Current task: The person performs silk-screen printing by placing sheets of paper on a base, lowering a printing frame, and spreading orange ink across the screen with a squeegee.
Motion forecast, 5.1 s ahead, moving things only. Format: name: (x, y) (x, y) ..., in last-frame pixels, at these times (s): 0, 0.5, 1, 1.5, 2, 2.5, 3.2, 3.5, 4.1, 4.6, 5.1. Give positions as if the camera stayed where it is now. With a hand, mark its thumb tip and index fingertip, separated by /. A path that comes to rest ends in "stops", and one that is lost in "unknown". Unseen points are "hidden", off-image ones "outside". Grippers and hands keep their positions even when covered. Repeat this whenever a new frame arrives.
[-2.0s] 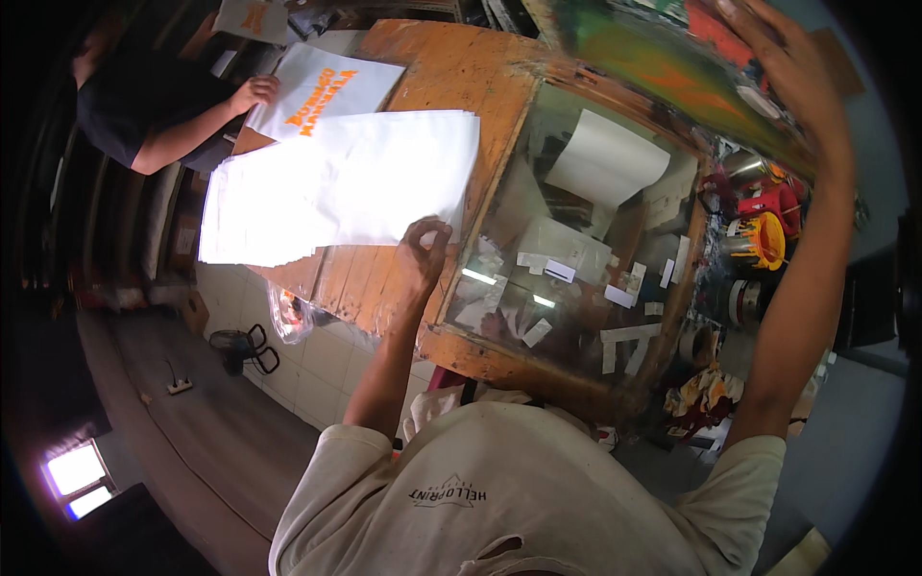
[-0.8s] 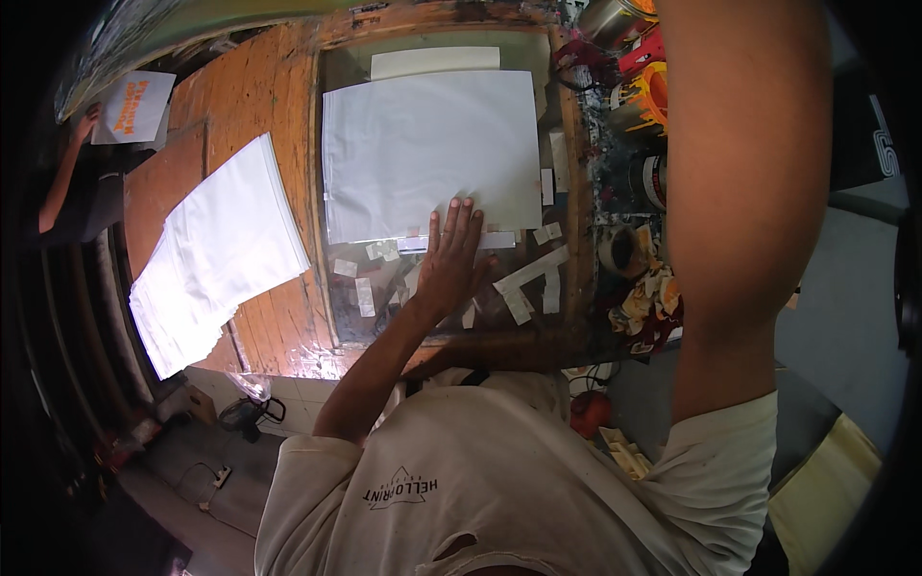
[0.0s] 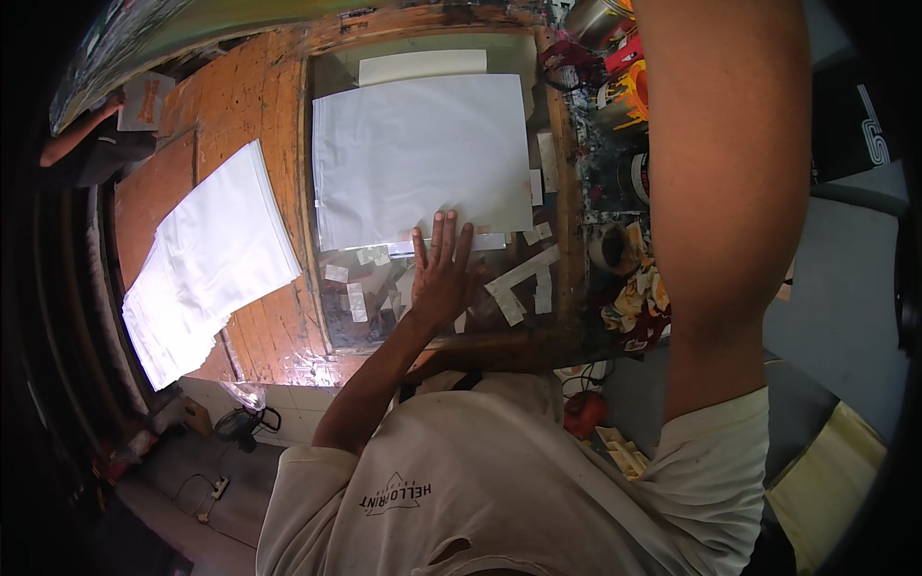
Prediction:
silk-screen printing frame: (202, 23) outside (419, 104) (410, 146) (416, 136) (413, 136) (374, 145) (273, 132) outside outside outside
wooden squeegee: hidden hidden hidden (414, 226) (407, 167) (431, 31) (384, 254) (275, 79) hidden hidden hidden
white sheet: (423, 157) (427, 156) (424, 160) (424, 160) (424, 160) (424, 160) (424, 160) (424, 160) (289, 173) (173, 200) (173, 200)

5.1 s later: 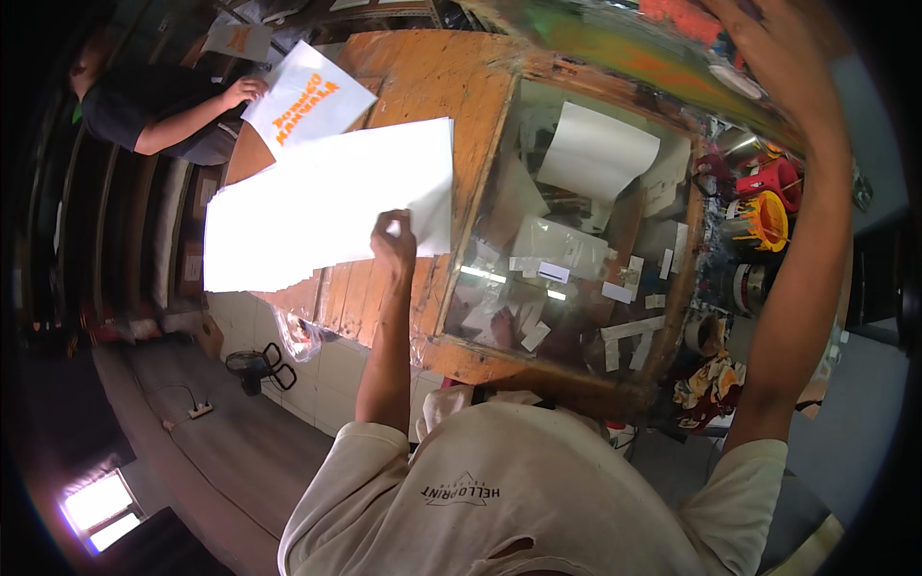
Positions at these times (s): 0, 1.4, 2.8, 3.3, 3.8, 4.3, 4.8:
silk-screen printing frame: (655, 50) (635, 30) hidden (735, 119) (596, 187) (594, 185) (589, 182)
wooden squeegee: hidden hidden hidden hidden (576, 257) (583, 204) (620, 104)
white sheet: (382, 190) (581, 207) (582, 205) (601, 204) stops
left hand: (410, 212)/(406, 213) (601, 313)/(603, 274) (610, 321)/(610, 278) (603, 296)/(598, 249) (516, 286)/(530, 291) (515, 288)/(527, 297) (513, 294)/(524, 306)
right hand: outside/(716, 20) (709, 4)/(732, 43) unknown

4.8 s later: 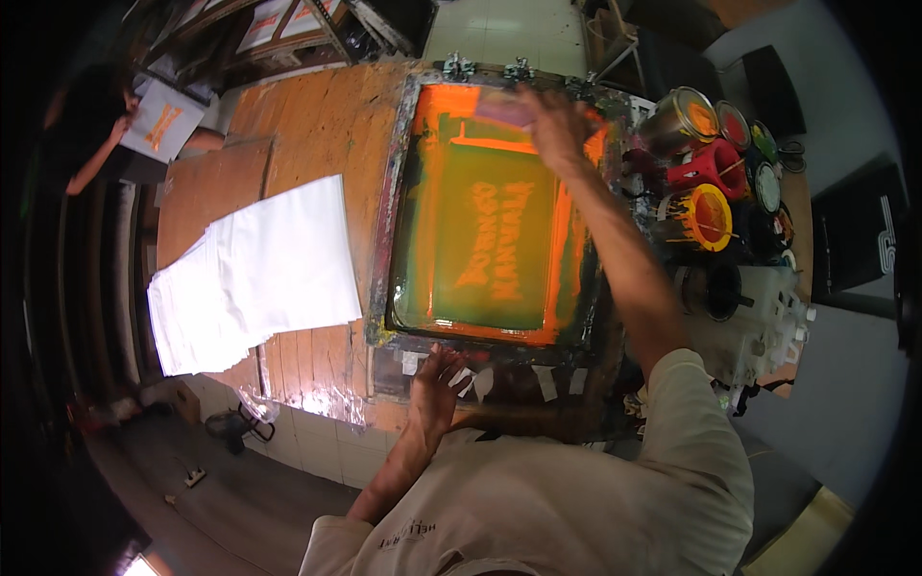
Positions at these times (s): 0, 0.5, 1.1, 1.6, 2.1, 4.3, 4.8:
silk-screen printing frame: (493, 213) (485, 221) (440, 252) (638, 125) (480, 86) hidden hidden
wooden squeegee: (521, 112) (497, 252) (476, 205) hidden hidden hidden hidden
white sheet: (504, 242) (504, 242) (504, 242) (469, 221) (265, 203) hidden hidden
white sheet: hidden hidden hidden hidden (295, 275) (495, 238) (496, 236)
left hand: (432, 345)/(448, 353) (439, 348)/(445, 350) (408, 253)/(421, 245) (379, 219)/(369, 224) (352, 305)/(346, 303) (538, 346)/(530, 305) (534, 354)/(532, 312)
right hand: (533, 129)/(520, 89) (510, 259)/(485, 224) (473, 244)/(508, 157) outside/(551, 2) outside unknown

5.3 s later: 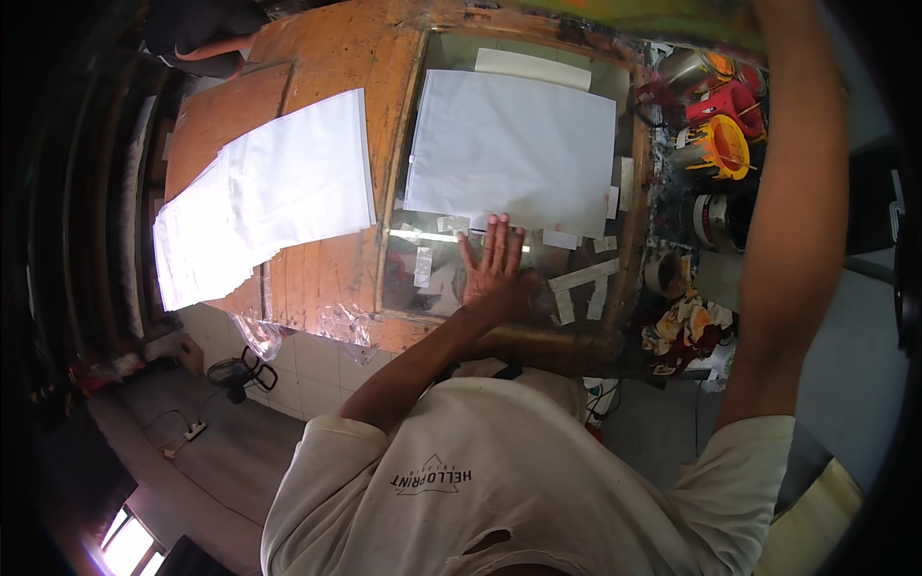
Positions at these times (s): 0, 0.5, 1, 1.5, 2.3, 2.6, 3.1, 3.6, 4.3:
silk-screen printing frame: (663, 17) (593, 21) outside (521, 123) (516, 129) (514, 130) (508, 125) (511, 90) outside
wooden squeegee: hidden hidden hidden (511, 201) (508, 111) (512, 54) (513, 117) (515, 141) hidden
white sheet: (511, 151) (509, 150) (513, 150) hidden hidden hidden hidden hidden (420, 107)
left hand: (536, 276)/(520, 228) (512, 263)/(492, 214) (522, 247)/(509, 202) (433, 262)/(449, 225) (441, 249)/(460, 259) (438, 256)/(457, 265) (442, 258)/(456, 269) (423, 216)/(433, 212) (325, 134)/(316, 140)

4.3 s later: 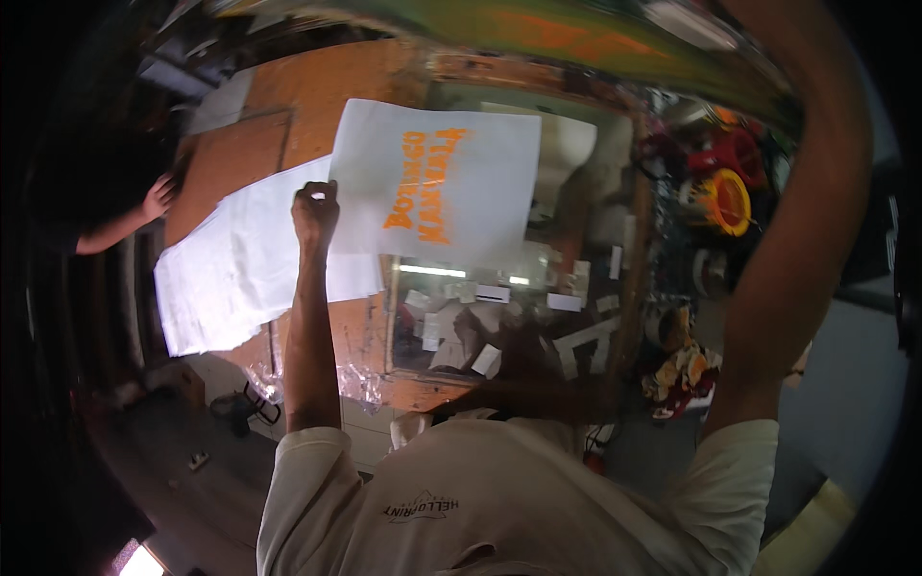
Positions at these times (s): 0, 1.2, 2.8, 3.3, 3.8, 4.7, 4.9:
silk-screen printing frame: (605, 36) (577, 51) hidden hidden (553, 97) (523, 197) (525, 189)
wooden squeegee: hidden hidden hidden hidden hidden (507, 271) (517, 190)
white sheet: (432, 180) (212, 201) hidden hidden hidden hidden hidden
white sheet: hidden (331, 249) (552, 224) (538, 222) (537, 247) stops
left hand: (331, 187)/(322, 193) (418, 263)/(403, 248) (556, 328)/(550, 285) (559, 330)/(556, 286) (525, 316)/(518, 278) (453, 310)/(472, 314) (454, 313)/(471, 323)

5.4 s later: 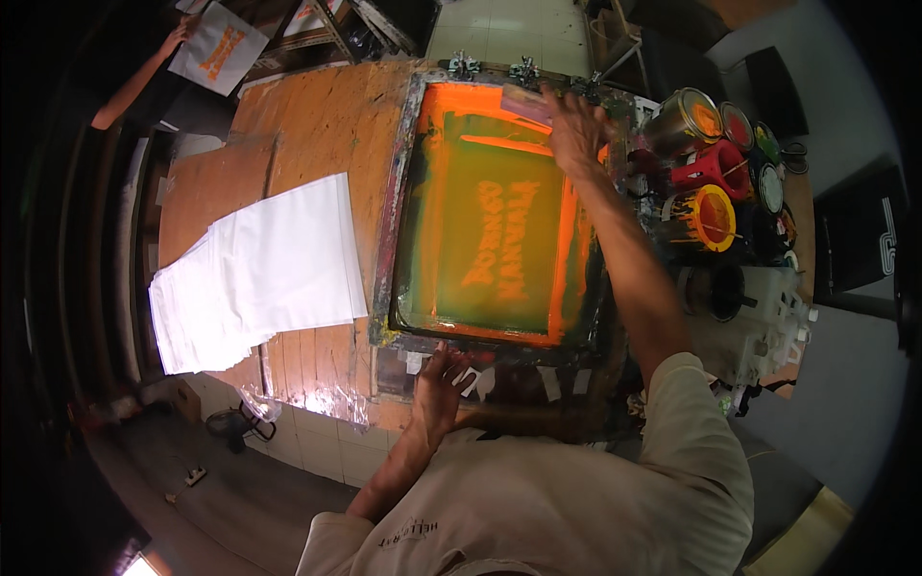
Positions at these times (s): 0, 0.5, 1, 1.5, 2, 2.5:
silk-screen printing frame: (497, 212) (495, 224) (478, 217) (541, 90) (489, 104) (514, 99)
wooden squeegee: (547, 111) (492, 329) (493, 140) hidden hidden hidden
white sheet: (503, 280) (503, 280) (503, 280) (380, 209) (286, 201) (286, 201)
white sheet: hidden hidden hidden hidden (300, 276) (329, 264)
left hand: (438, 345)/(452, 355) (444, 348)/(451, 345) (398, 231)/(389, 235) (286, 220)/(278, 217) (351, 305)/(342, 302) (414, 299)/(400, 279)
right hand: (557, 120)/(542, 83) (512, 333)/(487, 297) (500, 160)/(539, 113) outside/(581, 3) outside outside/(577, 8)

